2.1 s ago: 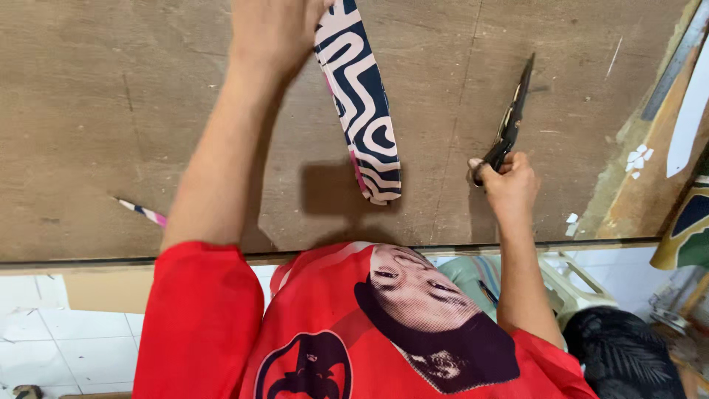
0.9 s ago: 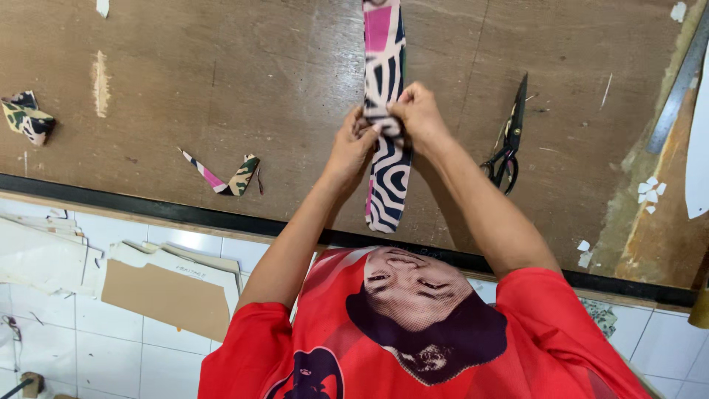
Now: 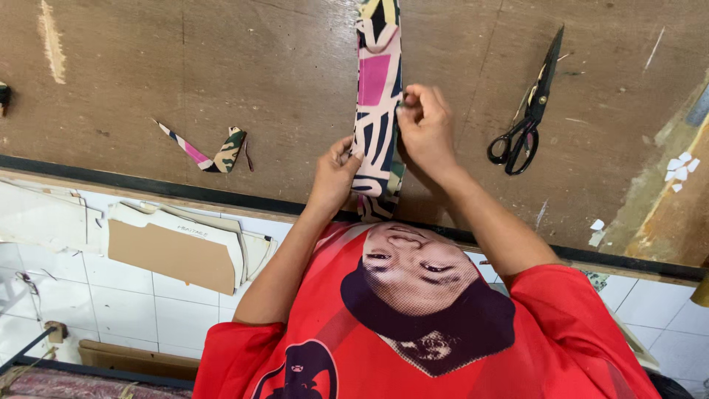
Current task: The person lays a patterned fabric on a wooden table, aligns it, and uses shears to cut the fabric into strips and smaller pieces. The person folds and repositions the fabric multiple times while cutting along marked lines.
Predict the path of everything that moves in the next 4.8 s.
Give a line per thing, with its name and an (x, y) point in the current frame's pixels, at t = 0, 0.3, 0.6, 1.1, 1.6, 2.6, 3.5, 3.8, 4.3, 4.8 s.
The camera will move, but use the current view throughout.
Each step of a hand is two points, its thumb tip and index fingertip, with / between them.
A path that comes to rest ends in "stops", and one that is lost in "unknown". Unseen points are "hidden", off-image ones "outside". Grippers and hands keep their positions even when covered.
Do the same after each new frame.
navy swirl-patterned fabric strip: (377, 139) (378, 126) (383, 111) (384, 107) (383, 146) (384, 165) (421, 139) (431, 170) (456, 72) (456, 72)
pink geometric fabric strip: hidden hidden hidden hidden hidden (357, 80) (344, 60) (344, 60) (344, 67) (332, 88)
green camouflage fabric scrap: hidden hidden hidden hidden hidden hidden (335, 108) (335, 108) (345, 112) (365, 164)
left hand: (361, 152)/(362, 135) (361, 158)/(360, 142) (362, 151)/(360, 135) (360, 145)/(363, 136) (371, 139)/(375, 144) (334, 122)/(338, 129) (427, 161)/(435, 149) (387, 161)/(391, 153) (328, 96)/(320, 97) (318, 70)/(306, 62)
right hand: (399, 109)/(405, 85) (394, 48)/(393, 26) (400, 20)/(403, 12) (418, 31)/(415, 29) (378, 148)/(379, 144) (427, 130)/(430, 132) (433, 179)/(444, 139) (452, 188)/(457, 181) (494, 43)/(517, 12) (358, 168)/(363, 151)

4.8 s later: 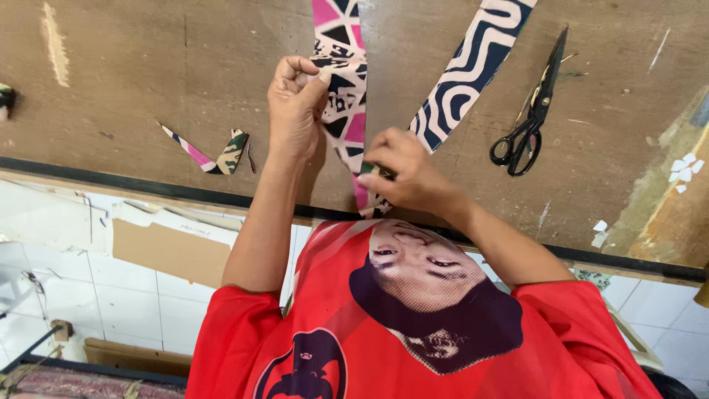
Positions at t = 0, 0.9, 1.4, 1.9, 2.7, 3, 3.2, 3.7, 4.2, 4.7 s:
pink geometric fabric strip: (341, 94) (409, 172) (464, 84) (450, 82) (425, 89) (394, 104) (395, 102) (373, 92) (266, 67) (306, 58)
green camouflage fabric scrap: (377, 173) (431, 103) (458, 69) (435, 83) (383, 79) (378, 78) (375, 77) (343, 86) hidden hidden
left hand: (326, 74)/(313, 67) (417, 188)/(422, 162) (448, 114)/(437, 73) (431, 121)/(431, 75) (366, 106)/(371, 84) (321, 111)/(325, 80) (313, 108)/(315, 85) (303, 118)/(320, 95) (8, 22)/(36, 8) (133, 41)/(125, 9)
right hand: (368, 175)/(373, 158) (441, 190)/(451, 188) outside outside (523, 57)/(528, 59) (483, 87)/(492, 77) (468, 97)/(477, 82) (419, 92)/(423, 34) (416, 96)/(409, 79) (484, 41)/(488, 19)

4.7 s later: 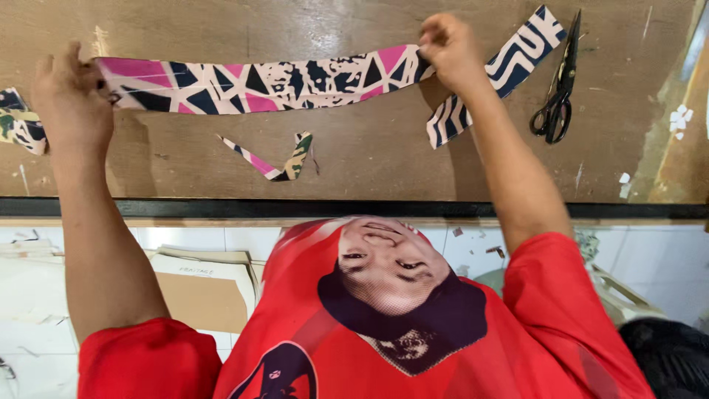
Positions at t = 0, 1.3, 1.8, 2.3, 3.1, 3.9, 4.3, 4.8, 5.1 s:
navy swirl-patterned fabric strip: (501, 73) (501, 73) (501, 73) (501, 73) (501, 73) (501, 73) (501, 73) (501, 73) (436, 92)
pink geometric fabric strip: (266, 85) (237, 108) (237, 108) (237, 108) (237, 108) (237, 108) (237, 108) (199, 104) (228, 98)
green camouflage fabric scrap: hidden (384, 170) (366, 161) (306, 167) stops
V-shaped pink and green fabric scrap: (277, 170) (277, 170) (277, 170) (251, 150) (244, 173) stops
white tailor's chalk piece: (625, 178) (625, 178) (617, 167) (624, 185) hidden hidden (594, 131) (572, 149) hidden
left hand: (85, 88)/(73, 58) (311, 202)/(308, 195) (362, 203)/(358, 184) (262, 163)/(261, 145) (255, 107)/(213, 52) (269, 112)/(213, 54) (193, 106)/(141, 98) (174, 114)/(164, 110) (136, 114)/(132, 115)
right hand: (424, 44)/(423, 25) (384, 202)/(388, 189) (624, 161)/(638, 147) (619, 168)/(617, 154) (244, 89)/(240, 83) (360, 62)/(356, 66) (597, 135)/(601, 129) (500, 68)/(510, 50) (477, 32)/(482, 24)

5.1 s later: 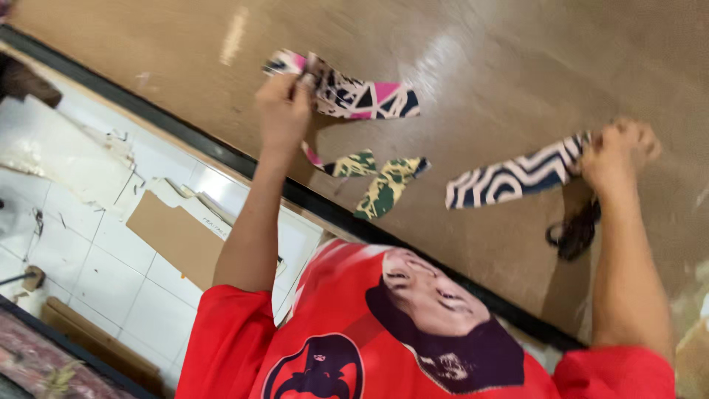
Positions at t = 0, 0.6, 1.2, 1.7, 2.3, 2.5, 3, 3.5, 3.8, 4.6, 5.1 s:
pink geometric fabric strip: (343, 95) (498, 99) (465, 112) (450, 144) (399, 124) (384, 127) (368, 100) (399, 76) (358, 56) outside hidden
left hand: (306, 80)/(300, 80) (461, 145)/(456, 136) (459, 184)/(458, 160) (436, 186)/(433, 156) (324, 159)/(326, 147) (277, 149)/(276, 134) (264, 136)/(273, 114) (289, 115)/(296, 118) (222, 60)/(229, 55) outside outside
right hand: (592, 145)/(598, 141) (492, 117)/(504, 123) (470, 134)/(477, 127) (457, 170)/(440, 162) (347, 149)/(336, 133) (330, 130)/(321, 109) (287, 97)/(281, 71) outside outside outside outside

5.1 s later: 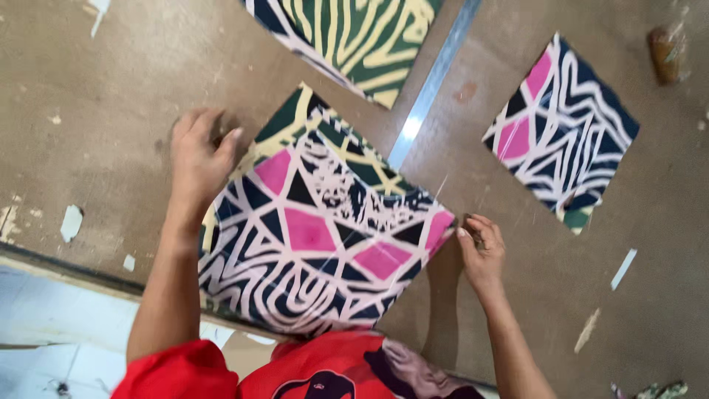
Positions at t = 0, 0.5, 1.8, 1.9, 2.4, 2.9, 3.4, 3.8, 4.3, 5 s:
V-shaped pink and green fabric scrap: (659, 391) (659, 391) (659, 391) (659, 391) (659, 391) (659, 391) (659, 391) outside (562, 393) outside
large folded patterned fabric panel: (316, 222) (343, 210) (382, 291) (380, 293) (415, 299) stops
small chalk-marked fabric square: (562, 131) (562, 131) (562, 131) (562, 131) (542, 215) (508, 226) (460, 227) (409, 223) (341, 307) (352, 259)
left hand: (235, 138)/(221, 118) (266, 171)/(247, 164) (373, 365)/(378, 334) (366, 363)/(370, 334) (375, 331)/(388, 304) (399, 337)/(400, 318) (440, 280)/(437, 253) (405, 303)/(398, 278) (369, 325)/(350, 304) (316, 307)/(302, 287)
right hand: (457, 229)/(462, 218) (438, 215)/(461, 206) (428, 331)/(430, 311) (460, 299)/(460, 282) (547, 273)/(548, 268) (470, 299)/(473, 291) (517, 369)/(525, 367) (534, 390)/(544, 389) (555, 382)/(557, 392) (588, 390)/(591, 389)

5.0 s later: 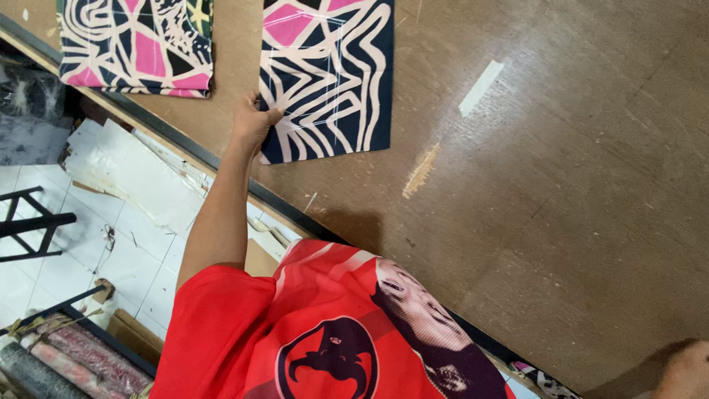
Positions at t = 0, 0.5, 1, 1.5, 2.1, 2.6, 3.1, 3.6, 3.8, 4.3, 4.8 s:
black tailor's shears: (696, 309) (618, 302) (516, 276) (498, 313) (474, 268) (480, 252) (545, 295) (626, 272) stops
small chalk-marked fabric square: (326, 75) (386, 88) (465, 148) (517, 161) (523, 137) (523, 137) (523, 137) (517, 140) stops
left hand: (283, 112)/(276, 93) (336, 124)/(325, 97) (440, 241)/(450, 218) (478, 210)/(512, 193) unknown
right hand: (668, 349)/(678, 353) (635, 331)/(617, 309) (509, 301)/(513, 295) (478, 336)/(477, 335) (459, 293)/(446, 285) (454, 268)/(448, 273) (511, 296)/(511, 309) (551, 269)/(578, 276) (508, 229)/(520, 222) (497, 208)/(505, 204) (495, 207)/(505, 204)

